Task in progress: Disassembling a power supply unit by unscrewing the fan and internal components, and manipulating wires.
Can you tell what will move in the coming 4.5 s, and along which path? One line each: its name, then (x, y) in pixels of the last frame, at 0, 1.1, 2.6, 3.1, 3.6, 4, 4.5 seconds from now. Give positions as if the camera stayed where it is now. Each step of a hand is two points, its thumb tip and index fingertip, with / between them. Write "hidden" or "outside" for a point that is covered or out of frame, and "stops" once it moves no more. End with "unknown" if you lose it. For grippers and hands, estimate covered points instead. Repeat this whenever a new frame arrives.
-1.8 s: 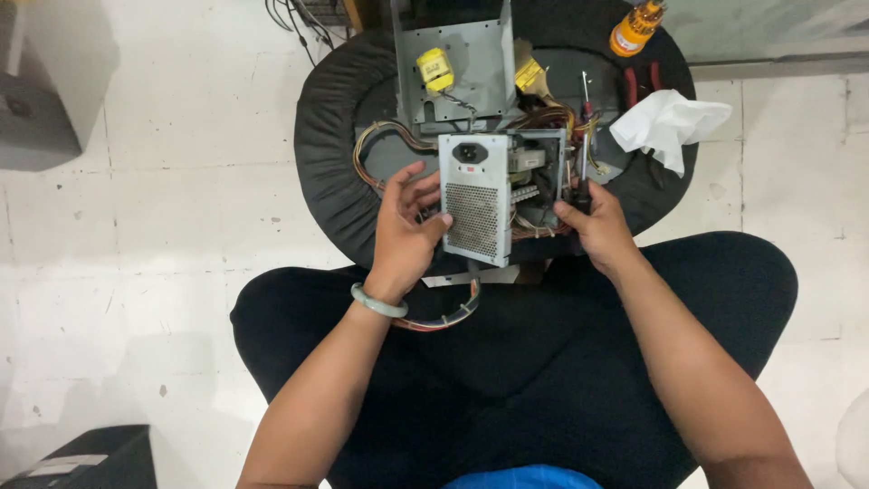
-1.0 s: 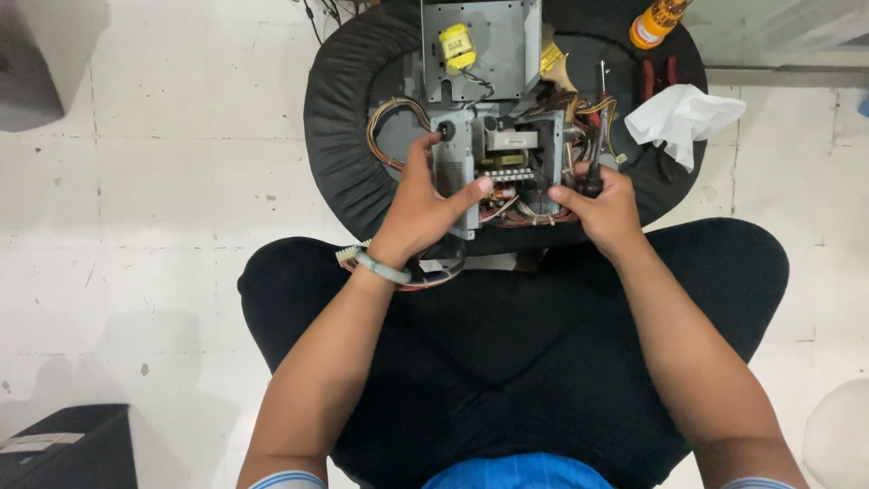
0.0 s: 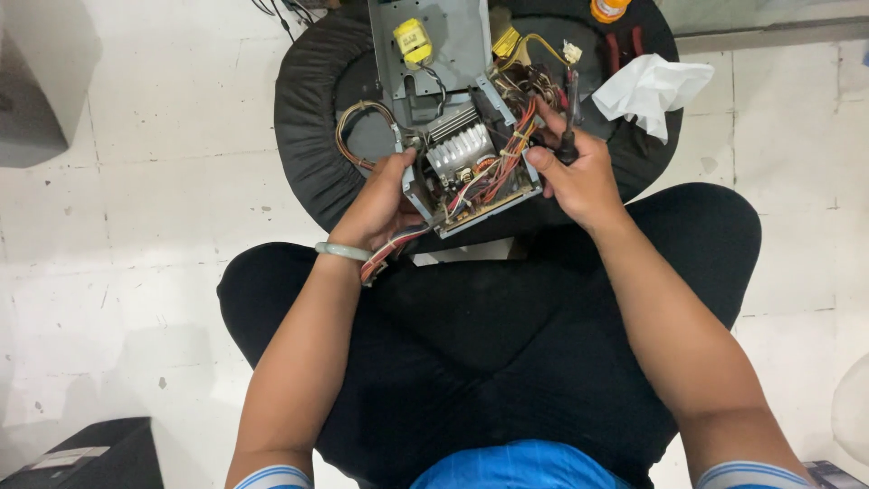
black-handled screwdriver: (569, 125) (523, 39) (550, 173) (558, 182) (537, 211) (508, 235) (454, 195)
multicolored wire bundle with white connector: (388, 247) (388, 247) (388, 247) (390, 243) (435, 210) (458, 158) (434, 133)
left hand: (413, 145)/(410, 158) (406, 138)/(447, 161) (414, 172)/(393, 128) (421, 202)/(393, 168) (396, 212)/(393, 232) (425, 151)/(447, 140) (433, 163)/(447, 135)
right hand: (524, 150)/(538, 104) (488, 78)/(493, 61) (511, 208)/(520, 182) (548, 197)/(552, 180) (562, 237)/(545, 189) (518, 249)/(512, 232) (467, 199)/(463, 169)

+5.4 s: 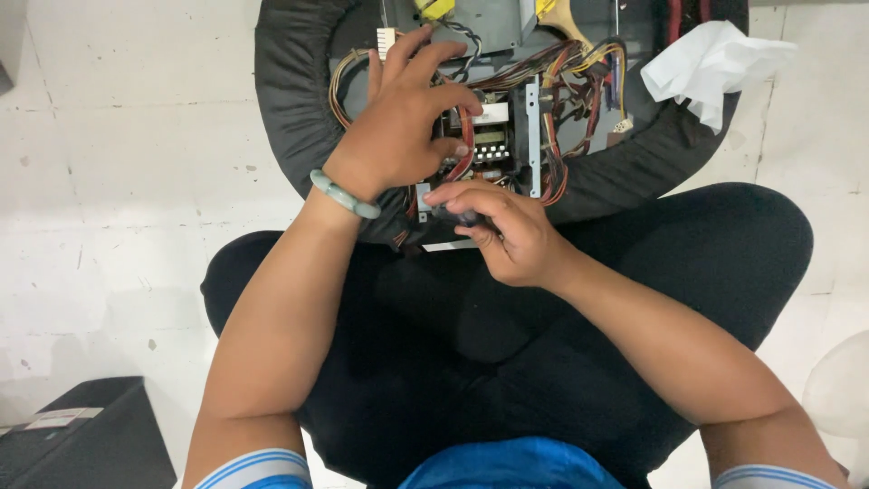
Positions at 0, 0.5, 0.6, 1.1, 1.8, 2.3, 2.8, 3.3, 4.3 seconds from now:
black-handled screwdriver: (462, 215) (451, 212) (450, 211) (452, 205) (449, 234) (440, 240) hidden hidden hidden
multicolored wire bundle with white connector: (466, 130) (464, 129) (463, 129) (463, 128) (460, 130) (424, 128) stops
left hand: (454, 143)/(470, 120) (452, 145)/(468, 121) (451, 146)/(467, 124) (454, 148)/(467, 122) (453, 149)/(465, 126) (401, 238)/(421, 193) (447, 235)/(450, 218) (436, 226)/(427, 229) (445, 237)/(445, 213)
right hand: (464, 218)/(454, 208) (443, 223)/(443, 201) (444, 221)/(443, 201) (442, 220)/(443, 189) (446, 237)/(424, 223) (438, 242)/(410, 219) (435, 246)/(455, 221) (414, 241)/(442, 224) (420, 234)/(423, 213)

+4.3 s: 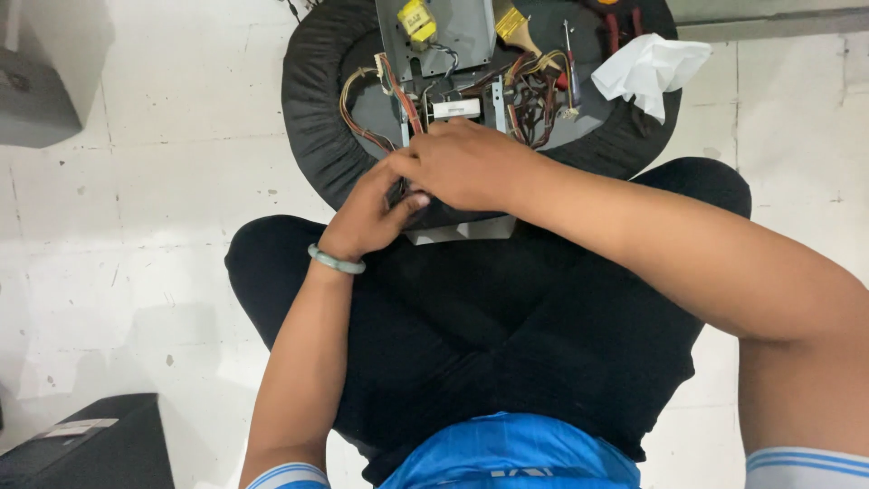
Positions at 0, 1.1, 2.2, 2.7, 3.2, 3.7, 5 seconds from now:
left hand: (429, 198)/(427, 175) (420, 183)/(423, 176) (449, 187)/(438, 165) (428, 195)/(419, 171) (414, 196)/(425, 181) (419, 199)/(423, 187) (426, 184)/(431, 161)
right hand: (405, 187)/(408, 172) (403, 189)/(400, 165) (406, 191)/(419, 171) (399, 189)/(424, 161) (405, 193)/(414, 167) (405, 194)/(407, 169) (412, 174)/(415, 153)

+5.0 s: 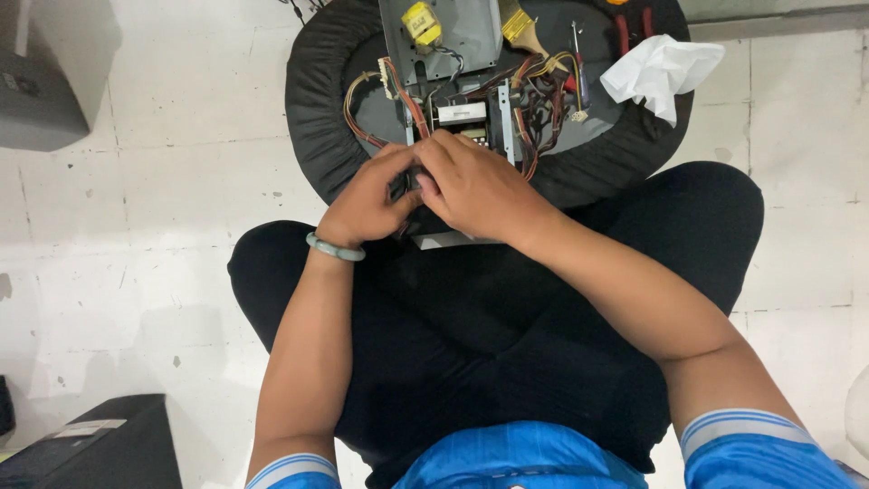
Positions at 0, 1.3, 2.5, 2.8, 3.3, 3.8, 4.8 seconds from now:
black-handled screwdriver: (420, 177) (436, 168) (436, 180) (440, 172) stops
right hand: (418, 182)/(420, 160) (425, 180)/(423, 155) (448, 185)/(418, 166) (423, 184)/(431, 152) (423, 184)/(429, 144) (446, 178)/(433, 144) (433, 191)/(436, 155)

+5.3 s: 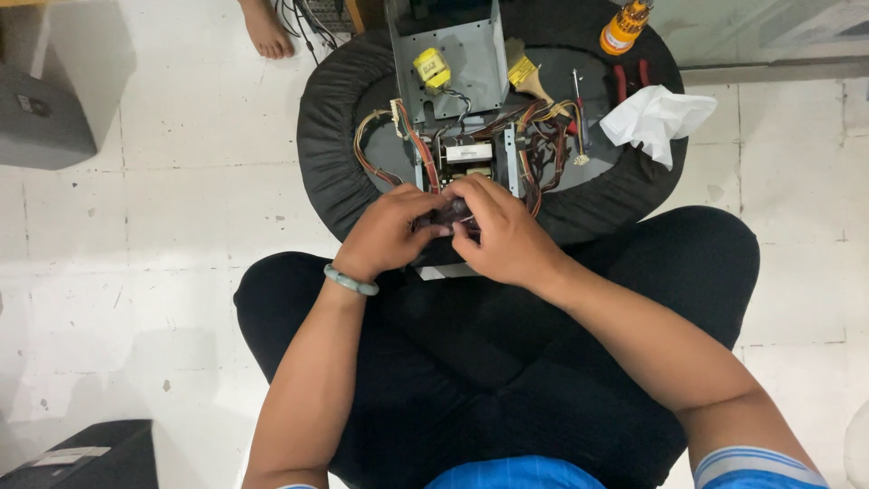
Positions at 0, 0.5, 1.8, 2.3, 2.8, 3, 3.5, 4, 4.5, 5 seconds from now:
black-handled screwdriver: (455, 209) (459, 204) (447, 218) (464, 195) (526, 204) (536, 202) (551, 199) (557, 197) (568, 186) (579, 166)
left hand: (446, 233)/(452, 206) (448, 234)/(449, 196) (427, 239)/(435, 224) (433, 244)/(432, 229) (446, 279)/(433, 243) (443, 270)/(428, 234) (426, 244)/(428, 244) (424, 244)/(425, 245) (401, 248)/(397, 238) (332, 163)/(323, 163)
right hand: (452, 223)/(442, 194) (447, 216)/(444, 180) (449, 225)/(442, 210) (471, 203)/(465, 182) (525, 179)/(519, 152) (537, 177)/(529, 153) (542, 188)/(533, 162) (548, 181)/(543, 154) (565, 168)/(563, 136) (588, 133)/(588, 105)

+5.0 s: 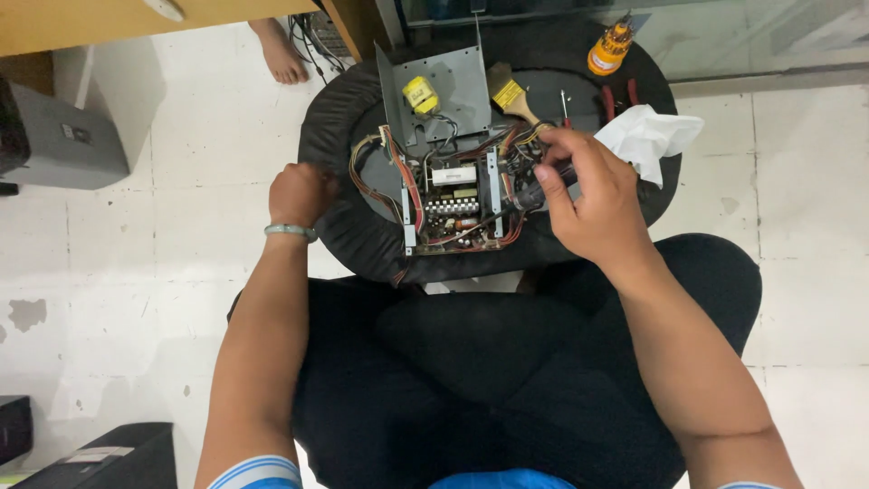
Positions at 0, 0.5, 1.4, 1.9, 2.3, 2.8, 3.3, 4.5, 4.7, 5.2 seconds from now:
open power supply unit: (452, 202) (452, 202) (451, 195) (453, 204) (454, 213) (450, 204) (449, 208) (450, 228) stops
black-handled screwdriver: (536, 193) (533, 184) (553, 156) (530, 200) (534, 235) (524, 226) (519, 248) (522, 245) (559, 223) (576, 195)
left hand: (329, 184)/(322, 184) (319, 166)/(321, 171) (411, 194)/(413, 166) (411, 202)/(405, 200) (421, 213)/(410, 209) (415, 222)/(402, 208) (410, 230)/(402, 218) (415, 242)/(408, 185) stops
right hand: (543, 162)/(542, 135) (543, 150)/(545, 124) (563, 116)/(573, 106) (503, 200)/(523, 199) (490, 229)/(506, 201) (485, 233)/(521, 237) (478, 242)/(505, 247) (494, 252)/(503, 237) (534, 229)/(523, 198) (613, 234)/(624, 218)

